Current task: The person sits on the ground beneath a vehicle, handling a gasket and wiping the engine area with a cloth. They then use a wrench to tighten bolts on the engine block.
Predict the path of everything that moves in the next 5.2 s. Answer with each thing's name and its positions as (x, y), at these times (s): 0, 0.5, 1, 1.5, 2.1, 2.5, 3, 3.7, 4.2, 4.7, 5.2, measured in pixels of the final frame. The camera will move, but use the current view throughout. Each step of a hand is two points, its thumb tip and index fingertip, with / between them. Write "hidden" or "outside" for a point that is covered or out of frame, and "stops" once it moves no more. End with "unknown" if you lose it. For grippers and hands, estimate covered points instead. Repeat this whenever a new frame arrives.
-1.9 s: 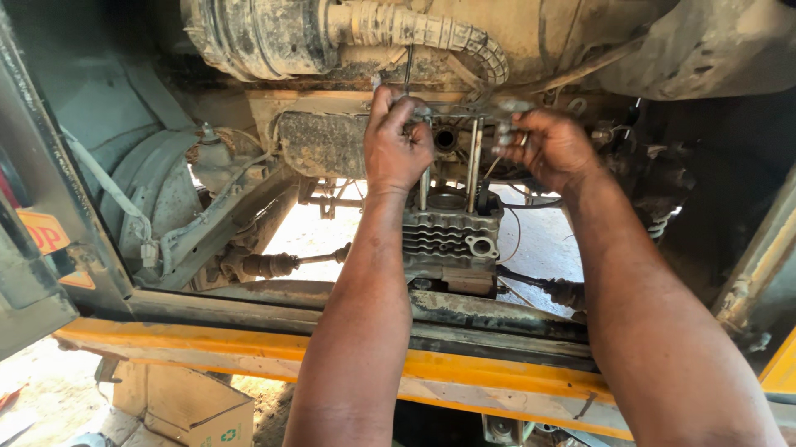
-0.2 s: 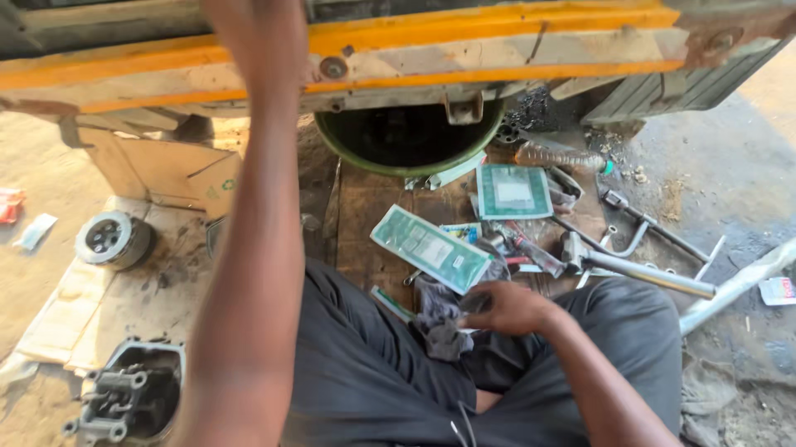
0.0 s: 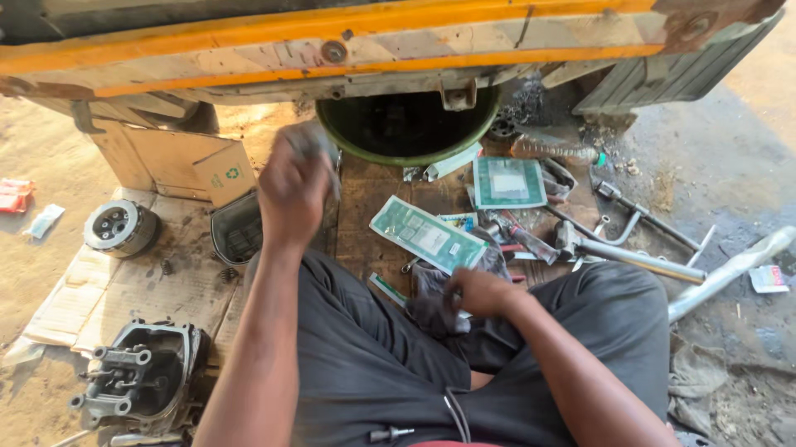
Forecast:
grey cloth rag: (442, 304) (468, 229) (471, 278) (453, 200) (471, 204) (485, 177) (527, 168) (443, 217) (542, 184) (500, 237) (439, 173)
left hand: (323, 153)/(324, 143) (443, 252)/(454, 244) (450, 236)/(493, 216) (458, 209)/(443, 180) (439, 187)/(484, 183) (416, 201)/(473, 181) (414, 222)/(483, 182) (460, 220)/(490, 220) (456, 211)/(430, 167) (496, 262)/(491, 209) (412, 146)/(437, 147)
right hand: (451, 303)/(446, 289) (455, 296)/(444, 247) (463, 228)/(463, 203) (543, 153)/(476, 146) (445, 202)/(445, 184) (469, 170)/(487, 146) (482, 182)/(499, 149) (457, 224)/(447, 226) (527, 203)/(501, 207) (532, 192)/(479, 192) (533, 218)/(490, 184)

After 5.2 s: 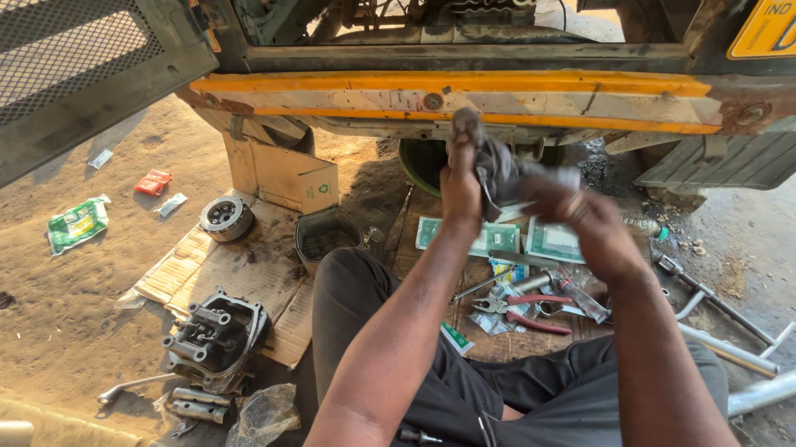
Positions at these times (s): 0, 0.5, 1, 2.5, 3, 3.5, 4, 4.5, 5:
grey cloth rag: (495, 168) (487, 159) (516, 205) (533, 217) (584, 199) (568, 161) (501, 141) (513, 162) (525, 158)
left hand: (474, 144)/(495, 151) (498, 160)/(500, 161) (526, 219)/(533, 201) (522, 219)/(537, 179) (472, 170)/(520, 156) (522, 183)/(537, 157) (476, 102)/(491, 107) (516, 108)/(517, 114) (547, 111)/(536, 117)
right hand: (575, 203)/(540, 182) (599, 203)/(532, 156) (523, 212)/(553, 167) (509, 185)/(538, 157) (563, 157)/(541, 151) (617, 103)/(586, 111) (566, 145)/(533, 100) (550, 163)/(526, 113) (514, 185)/(509, 180)

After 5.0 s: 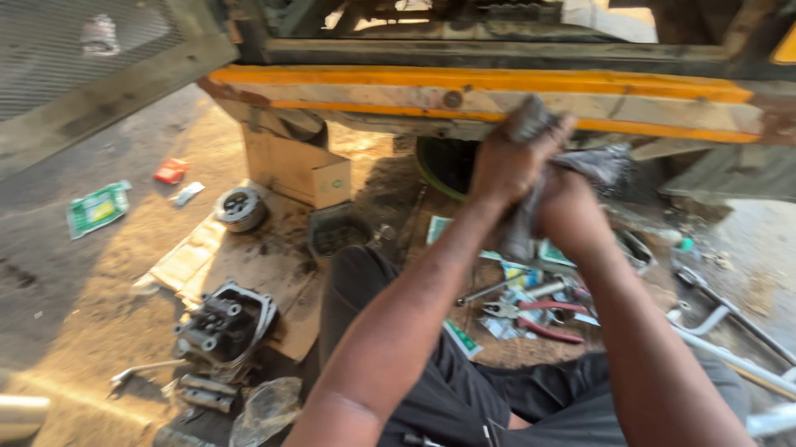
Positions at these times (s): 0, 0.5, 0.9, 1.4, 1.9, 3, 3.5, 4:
grey cloth rag: (547, 168) (515, 142) (534, 158) (517, 161) (478, 134) (419, 65) (424, 59) (416, 51)
left hand: (574, 120)/(561, 126) (548, 121)/(532, 96) (551, 141)/(550, 101) (515, 113)/(532, 121) (473, 63)/(469, 74) outside (465, 1)/outside outside
right hand: (535, 195)/(530, 190) (511, 197)/(525, 127) (581, 125)/(640, 83) (528, 199)/(568, 120) (500, 244)/(491, 187) outside outside outside

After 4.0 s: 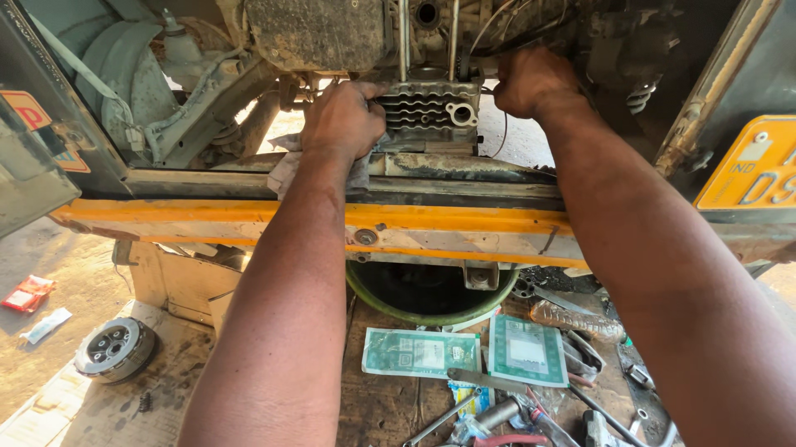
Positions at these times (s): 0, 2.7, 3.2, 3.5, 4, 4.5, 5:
left hand: (376, 115)/(383, 90) (374, 109)/(345, 107) (373, 111)/(349, 106) (373, 103)/(366, 98) (370, 117)/(360, 101) (375, 116)/(367, 105) (375, 123)/(370, 114)

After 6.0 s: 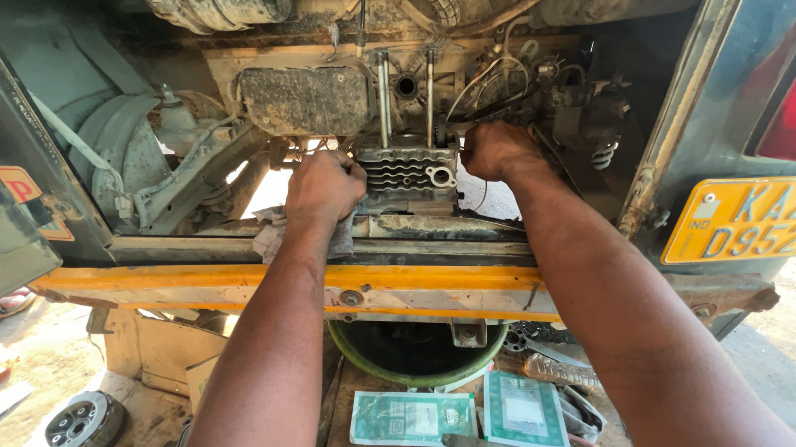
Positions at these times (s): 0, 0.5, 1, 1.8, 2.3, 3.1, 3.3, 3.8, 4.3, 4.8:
left hand: (355, 188)/(358, 176) (348, 178)/(323, 136) (353, 170)/(331, 143) (358, 160)/(343, 154) (356, 167)/(344, 157) (345, 161)/(318, 111) (344, 147)/(312, 102) (341, 167)/(325, 110) (362, 160)/(344, 137) (354, 164)/(332, 117)
right hand: (470, 163)/(468, 154) (462, 136)/(469, 125) (437, 144)/(459, 143) (481, 106)/(506, 38) (482, 106)/(504, 37) (496, 114)/(531, 32) (494, 116)/(521, 36) (492, 119)/(514, 39) (487, 123)/(511, 47) (487, 124)/(510, 49)

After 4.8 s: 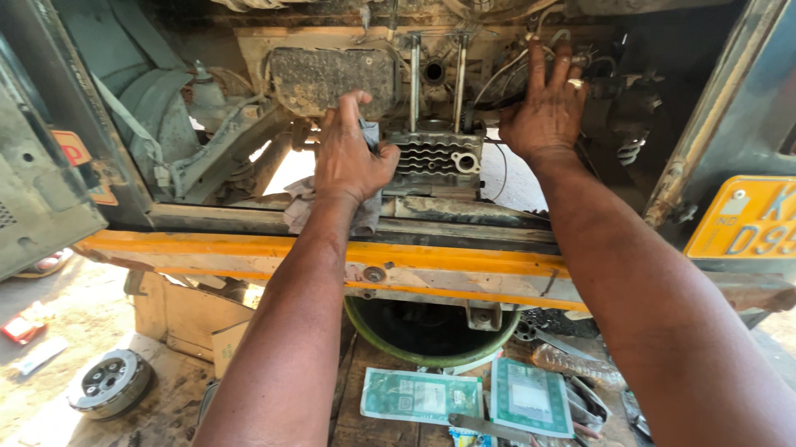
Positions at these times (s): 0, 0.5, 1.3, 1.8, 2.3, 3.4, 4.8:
left hand: (380, 146)/(361, 99) (380, 152)/(376, 132) (395, 126)/(377, 137) (372, 145)/(373, 115) (381, 139)/(374, 128) (390, 128)/(373, 113) (390, 147)/(380, 119)
right hand: (513, 114)/(542, 38) (507, 118)/(544, 42) (508, 121)/(543, 43) (506, 120)/(532, 47) (505, 123)/(514, 57) (493, 185)/(503, 112) (486, 121)/(485, 109)

